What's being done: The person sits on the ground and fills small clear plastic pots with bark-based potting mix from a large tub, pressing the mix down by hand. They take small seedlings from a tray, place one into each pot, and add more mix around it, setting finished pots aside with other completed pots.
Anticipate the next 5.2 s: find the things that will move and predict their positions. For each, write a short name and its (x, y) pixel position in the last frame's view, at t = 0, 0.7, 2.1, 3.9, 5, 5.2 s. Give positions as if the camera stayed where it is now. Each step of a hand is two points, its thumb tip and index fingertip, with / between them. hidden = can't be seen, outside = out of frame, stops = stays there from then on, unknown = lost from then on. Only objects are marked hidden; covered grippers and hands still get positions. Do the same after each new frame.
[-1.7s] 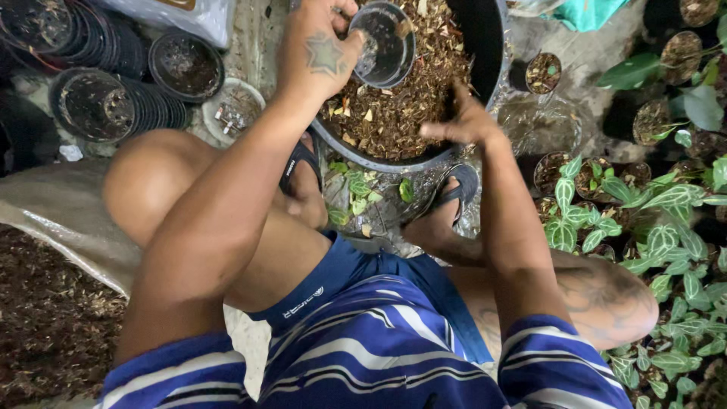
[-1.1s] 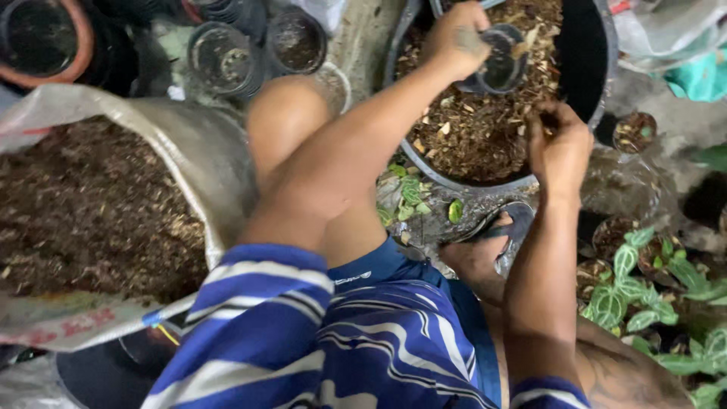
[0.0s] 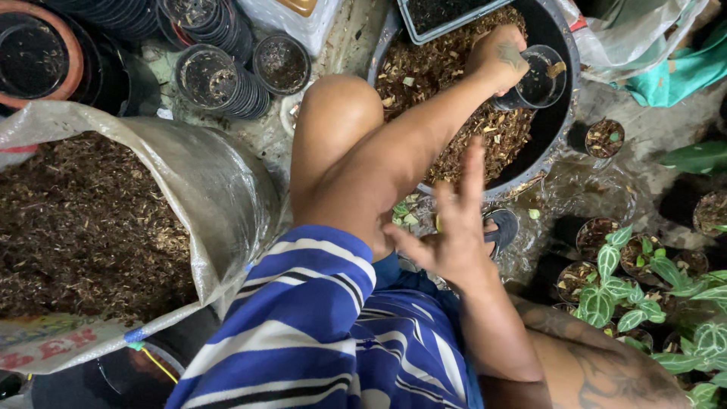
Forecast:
small dark plastic pot: (536, 77) (503, 74) (505, 47) hidden outside outside
left hand: (525, 59)/(527, 44) (493, 54)/(494, 43) (492, 16)/(474, 24) unknown
right hand: (385, 223)/(426, 179) (457, 170)/(510, 121) (493, 144)/(511, 113) (433, 145)/(404, 127) (519, 7)/outside (516, 20)/outside

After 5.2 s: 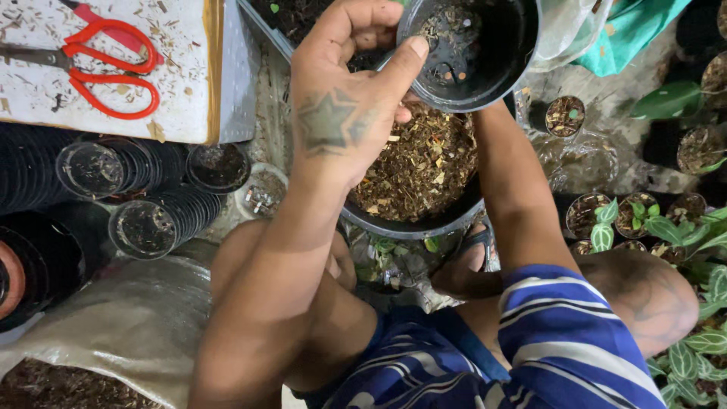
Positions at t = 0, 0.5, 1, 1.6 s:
small dark plastic pot: (467, 43) (468, 50) (492, 3) outside
left hand: (420, 42)/(403, 19) (418, 51)/(403, 23) (444, 11)/outside outside
right hand: (428, 65)/(433, 32) (444, 117)/(435, 78) (437, 59)/(450, 21) (439, 54)/(452, 18)

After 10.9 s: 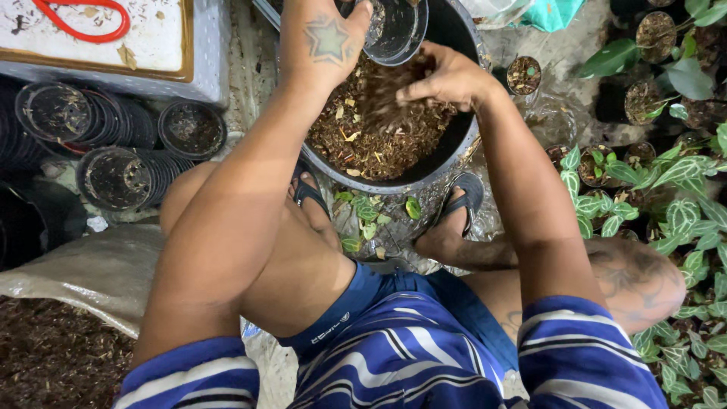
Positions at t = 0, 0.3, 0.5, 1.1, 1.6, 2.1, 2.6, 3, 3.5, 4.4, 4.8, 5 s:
small dark plastic pot: (393, 28) (385, 36) (380, 43) (378, 99) (381, 98) (386, 101) (385, 99) (384, 101) (384, 101) (386, 100) (381, 96) (381, 96)
left hand: (371, 6)/outside (363, 16)/(346, 1) (363, 26)/(351, 9) (365, 96)/(361, 83) (368, 93)/(363, 83) (374, 95)/(372, 84) (370, 97)/(366, 83) (372, 101)/(365, 87) (367, 90)/(362, 79) (382, 106)/(373, 90) (416, 112)/(416, 109) (421, 180)/(421, 177)
right hand: (407, 97)/(407, 61) (376, 89)/(377, 68) (372, 136)/(363, 94) (460, 65)/(448, 72) (425, 100)/(428, 73) (439, 91)/(443, 72) (418, 83)/(416, 66) (423, 90)/(432, 74) (428, 91)/(434, 79) (430, 83)/(428, 69) (428, 92)/(424, 73) (425, 86)/(425, 75)

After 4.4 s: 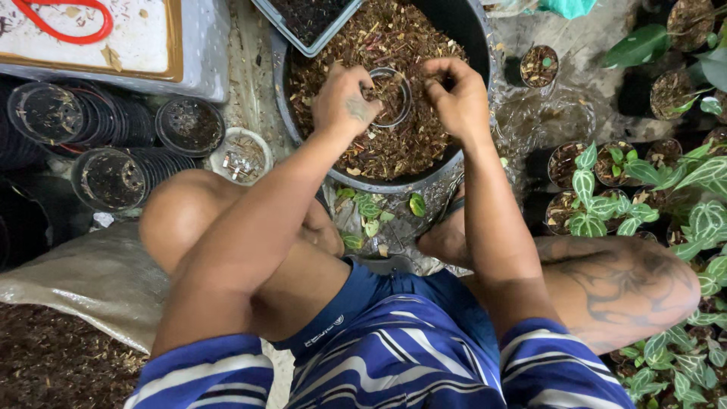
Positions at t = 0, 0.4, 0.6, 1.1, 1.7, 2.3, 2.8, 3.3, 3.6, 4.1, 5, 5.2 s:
small green seedling: hidden hidden hidden outside outside outside outside outside outside outside (465, 48) (459, 68)
left hand: (377, 107)/(368, 89) (409, 116)/(410, 112) (415, 187)/(415, 183) (434, 212)/(441, 200) (424, 186)/(434, 167) (406, 182)/(422, 156) (402, 177)/(421, 153) (407, 180)/(424, 157) (418, 179)/(427, 161) (420, 176)/(426, 157) (399, 141)/(398, 145) (387, 117)/(388, 109)
right hand: (427, 82)/(425, 67) (425, 93)/(421, 72) (423, 85)/(423, 73) outside outside outside outside outside outside outside (454, 53)/(454, 61) (457, 73)/(455, 77)

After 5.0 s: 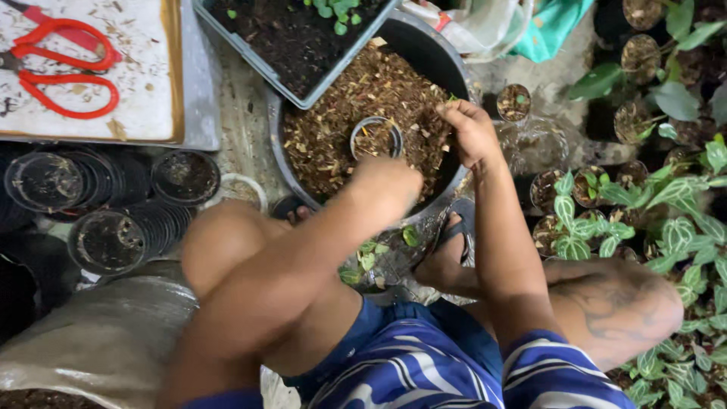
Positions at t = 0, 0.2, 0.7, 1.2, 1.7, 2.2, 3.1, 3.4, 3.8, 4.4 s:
small green seedling: (451, 100) (447, 119) (417, 141) (391, 143) (382, 140) (385, 146) (388, 152) (382, 150) (382, 140) (382, 141)
left hand: (400, 194)/(399, 197) (387, 172)/(387, 164) (412, 168)/(408, 147) (397, 157)/(391, 149) (386, 151)/(379, 143) (383, 157)/(381, 148) (384, 157)/(387, 148) (381, 154)/(383, 145) stops
right hand: (442, 108)/(442, 114) (447, 126)/(445, 129) (420, 166)/(422, 158) (400, 167)/(408, 155) (402, 208)/(422, 145) (423, 162)/(421, 140) (390, 146)/(372, 127) (393, 141)/(375, 122) (428, 134)/(430, 121) (402, 198)/(417, 166)

